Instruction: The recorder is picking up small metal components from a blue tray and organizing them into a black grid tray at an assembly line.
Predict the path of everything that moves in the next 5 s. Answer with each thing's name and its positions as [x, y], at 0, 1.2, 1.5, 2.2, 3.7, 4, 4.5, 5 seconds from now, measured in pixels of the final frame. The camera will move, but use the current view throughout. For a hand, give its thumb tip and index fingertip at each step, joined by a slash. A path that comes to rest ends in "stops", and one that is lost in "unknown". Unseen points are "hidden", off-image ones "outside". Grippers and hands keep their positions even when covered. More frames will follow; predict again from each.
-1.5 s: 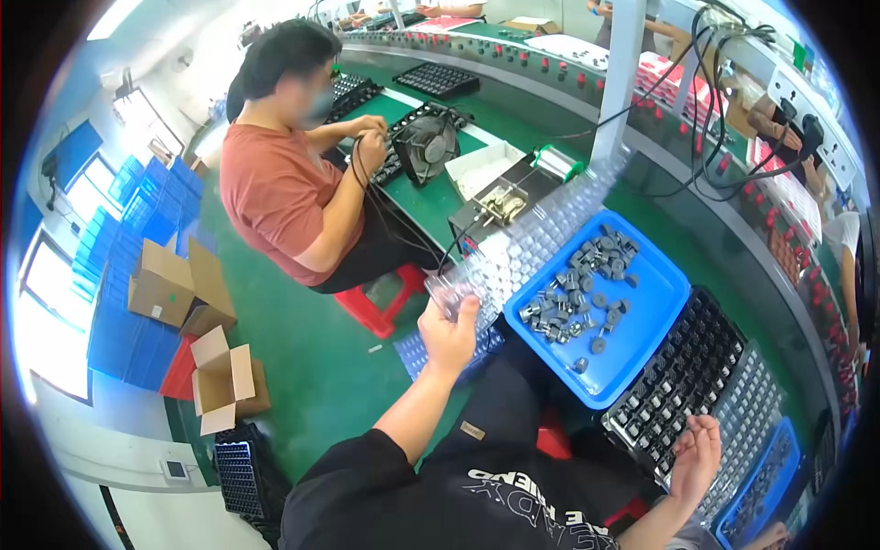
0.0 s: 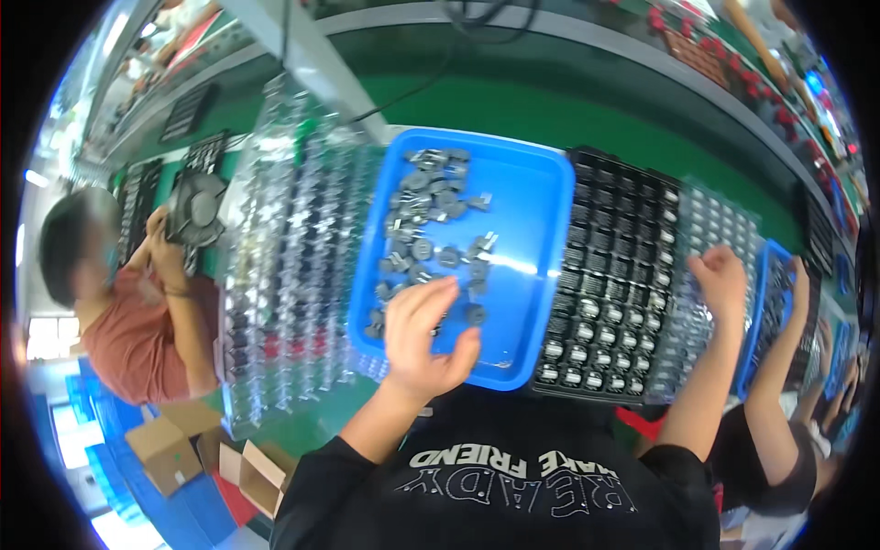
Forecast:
grey pronged cap: hidden [464, 242] [466, 256] [471, 303] [630, 270] hidden hidden hidden
small silver metal cylinder: hidden [684, 323] [656, 329] [618, 337] [632, 273] hidden hidden hidden
left hand: [470, 325]/[454, 289] [472, 261]/[462, 235] [486, 252]/[485, 237] [482, 319]/[491, 275] [467, 247]/[466, 217] [467, 248]/[466, 236] [453, 250]/[457, 231] [489, 296]/[509, 255]
right hand: [694, 262]/[706, 267] [692, 322]/[692, 316] [657, 340]/[665, 325] [616, 352]/[625, 329] [644, 268]/[652, 264] [680, 235]/[696, 236] [686, 235]/[689, 235] [692, 275]/[692, 263]

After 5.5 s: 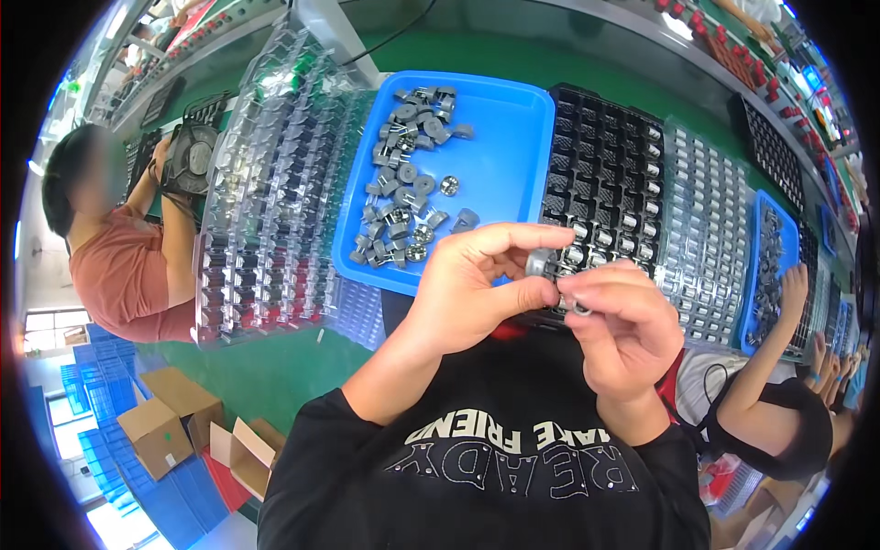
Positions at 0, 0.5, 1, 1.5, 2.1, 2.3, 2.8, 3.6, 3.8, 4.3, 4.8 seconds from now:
grey pronged cap: [542, 264] [543, 284] [540, 297] [556, 260] hidden hidden hidden hidden hidden hidden hidden
small silver metal cylinder: [577, 302] [553, 289] [545, 301] [565, 265] hidden hidden hidden hidden hidden hidden hidden
grey pronged cap: hidden hidden hidden hidden hidden [447, 192] [446, 207] [548, 247] [556, 244] [571, 260] [569, 266]
small silver metal cylinder: hidden hidden hidden hidden hidden hidden hidden [615, 249] [603, 256] [587, 265] [580, 276]
left hand: [549, 285]/[553, 230] [528, 248]/[551, 274] [534, 267]/[539, 277] [548, 273]/[527, 232] [465, 213]/[448, 172] [453, 213]/[445, 177] [430, 199]/[446, 183] [543, 264]/[548, 234] [549, 257]/[553, 238] [556, 248]/[572, 240] [569, 288]/[567, 242]
right hand: [571, 304]/[585, 289] [541, 310]/[568, 278] [530, 318]/[558, 285] [583, 265]/[592, 259] [687, 203]/[701, 209] [684, 205]/[697, 209] [692, 205]/[693, 199] [614, 251]/[616, 243] [602, 261]/[603, 253] [581, 275]/[594, 253] [566, 294]/[593, 260]

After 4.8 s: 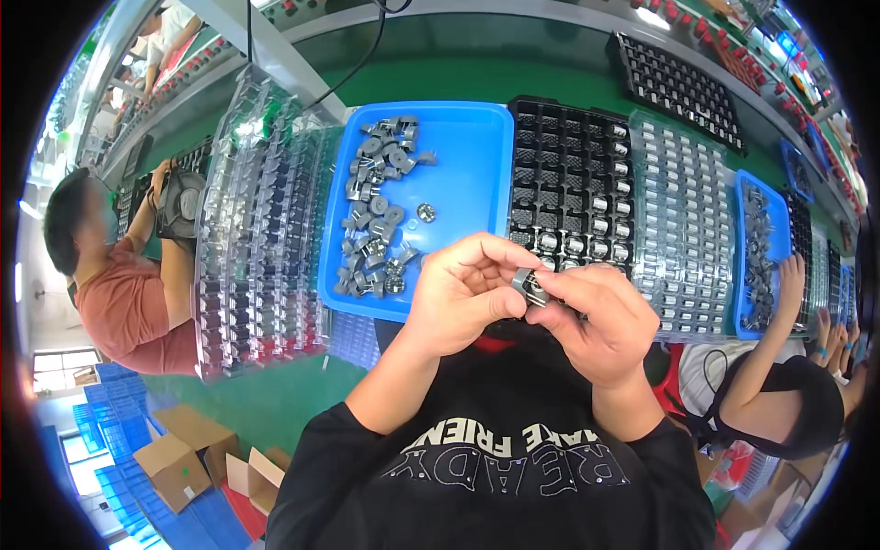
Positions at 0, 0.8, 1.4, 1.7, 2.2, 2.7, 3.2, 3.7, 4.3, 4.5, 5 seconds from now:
grey pronged cap: [525, 283] [517, 285] [570, 219] hidden hidden hidden hidden hidden hidden hidden hidden
small silver metal cylinder: [538, 291] [529, 289] [574, 221] hidden hidden hidden hidden hidden hidden hidden hidden
grey pronged cap: hidden hidden [434, 215] [421, 223] [427, 246] [511, 256] [532, 284] [527, 293] [577, 200] hidden hidden
small silver metal cylinder: hidden hidden hidden hidden hidden [609, 236] [555, 292] [541, 297] [581, 201] hidden hidden
grey pronged cap: hidden hidden hidden hidden hidden hidden hidden hidden [425, 258] [418, 259] [430, 227]
left hand: [523, 305]/[526, 259] [520, 306]/[512, 271] [439, 225]/[441, 202] [435, 227]/[434, 212] [417, 246]/[433, 210] [493, 246]/[522, 240] [505, 292]/[517, 257] [516, 308]/[518, 271] [433, 268]/[424, 238] [420, 273]/[414, 248] [422, 241]/[428, 206]
right hand: [526, 311]/[548, 275] [524, 303]/[538, 288] [583, 235]/[575, 224] [648, 181]/[661, 185] [663, 196]/[662, 185] [611, 242]/[614, 223] [537, 315]/[572, 273] [522, 318]/[551, 282] [583, 203]/[588, 200] [604, 188]/[611, 181] [675, 172]/[686, 177]

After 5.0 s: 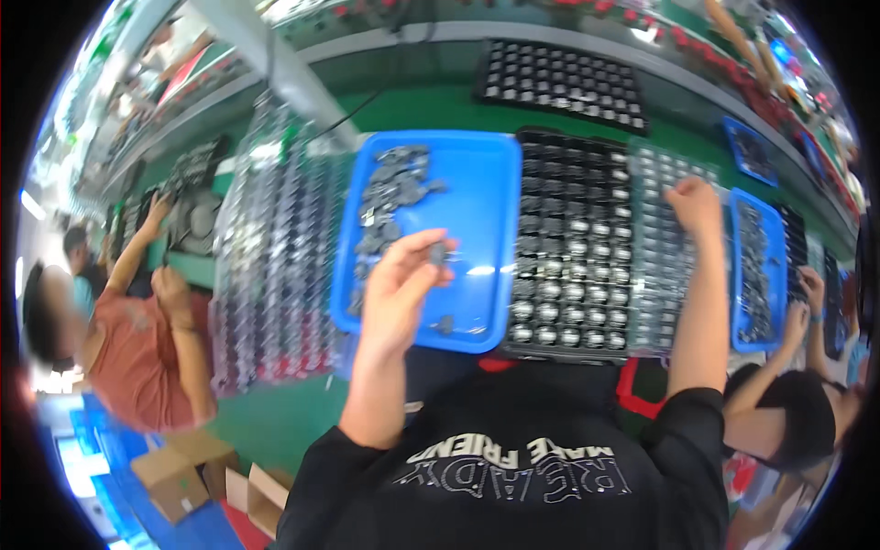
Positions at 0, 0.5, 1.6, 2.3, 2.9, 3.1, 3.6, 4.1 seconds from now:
small blue tray: [749, 150] [749, 150] [749, 150] [749, 150] [694, 129] [697, 118] [639, 108] [485, 217]
batch of grey pronged caps: [749, 150] [749, 150] [749, 150] [749, 150] [695, 130] [697, 119] [636, 95] [470, 223]
grey pronged cap: [439, 254] [486, 267] [528, 304] [590, 207] hidden hidden hidden hidden
small silver metal cylinder: hidden [673, 188] [539, 311] [593, 209] hidden hidden hidden hidden
left hand: [431, 268]/[436, 234] [465, 267]/[487, 247] [520, 295]/[536, 299] [454, 292]/[454, 264] [387, 287]/[387, 267] [388, 285]/[389, 265] [437, 271]/[408, 237] [486, 268]/[442, 215]
right hand: [667, 193]/[678, 197] [668, 193]/[667, 184] [531, 322]/[543, 300] [598, 210]/[595, 204] [716, 145]/[712, 141] [718, 145]/[719, 143] [680, 123]/[667, 118] [502, 196]/[527, 141]

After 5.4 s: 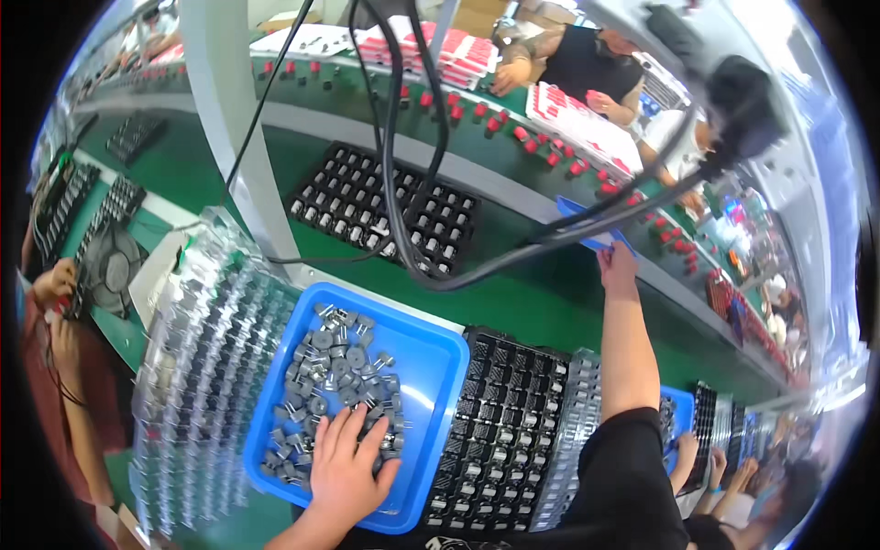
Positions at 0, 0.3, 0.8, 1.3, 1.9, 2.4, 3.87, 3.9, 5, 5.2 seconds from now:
small blue tray: [594, 227] [592, 201] [619, 221] stops
grey pronged cap: hidden hidden hidden [384, 438] [383, 450] [336, 429] [443, 541] [442, 541] hidden hidden
small silver metal cylinder: hidden hidden hidden hidden hidden [569, 388] [455, 549] [455, 549] hidden hidden
left hand: [393, 463]/[384, 424] [395, 465]/[383, 429] [392, 466]/[396, 454] [379, 446]/[375, 437] [371, 450]/[383, 447] [340, 440]/[349, 419] outside/[455, 513] outside/[455, 515] [389, 478]/[392, 460] [382, 477]/[384, 457]
right hand: [613, 239]/[613, 239] [610, 212]/[605, 214] [636, 235]/[627, 232] [595, 415]/[604, 401] [574, 386]/[581, 385] [567, 392]/[570, 384] outside/[464, 542] outside/[464, 542] [567, 399]/[577, 391] [576, 379]/[595, 379]

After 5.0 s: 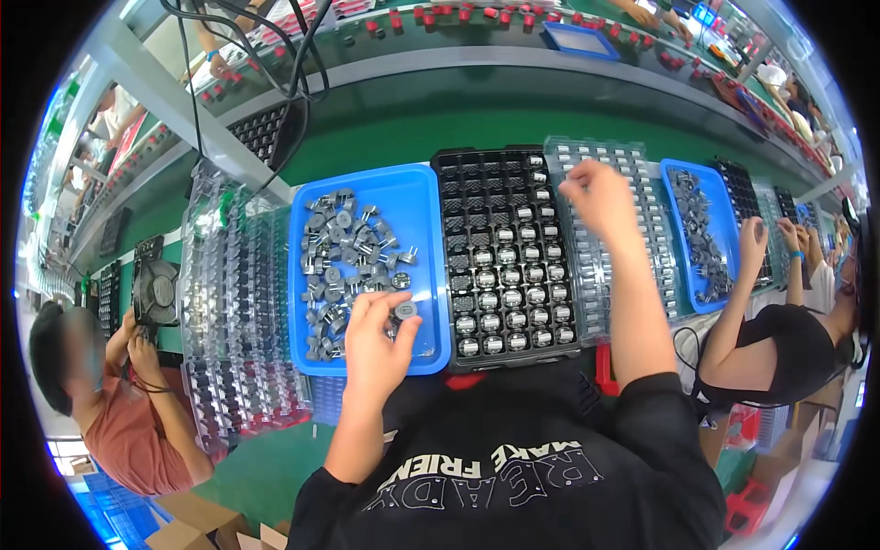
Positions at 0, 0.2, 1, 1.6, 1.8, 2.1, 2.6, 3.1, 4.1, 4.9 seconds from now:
grey pronged cap: [404, 311] [399, 310] [377, 309] [375, 315] [371, 316] [390, 310] [439, 310] [438, 328] hidden hidden
small silver metal cylinder: hidden hidden hidden hidden [574, 175] [582, 162] [474, 312] [453, 333] hidden hidden
left hand: [412, 320]/[405, 299] [404, 320]/[399, 299] [366, 317]/[371, 288] [364, 325]/[366, 300] [362, 327]/[362, 303] [379, 320]/[381, 290] [424, 313]/[442, 286] [432, 334]/[445, 304] [402, 322]/[397, 298] [399, 315]/[396, 309]
right hand: [557, 191]/[566, 183] [568, 178]/[590, 174] [579, 170]/[592, 174] [571, 172]/[583, 172] [573, 179]/[579, 176] [579, 166]/[580, 163] [475, 322]/[479, 293] [447, 353]/[449, 321] [466, 251]/[468, 250] [594, 158]/[609, 156]

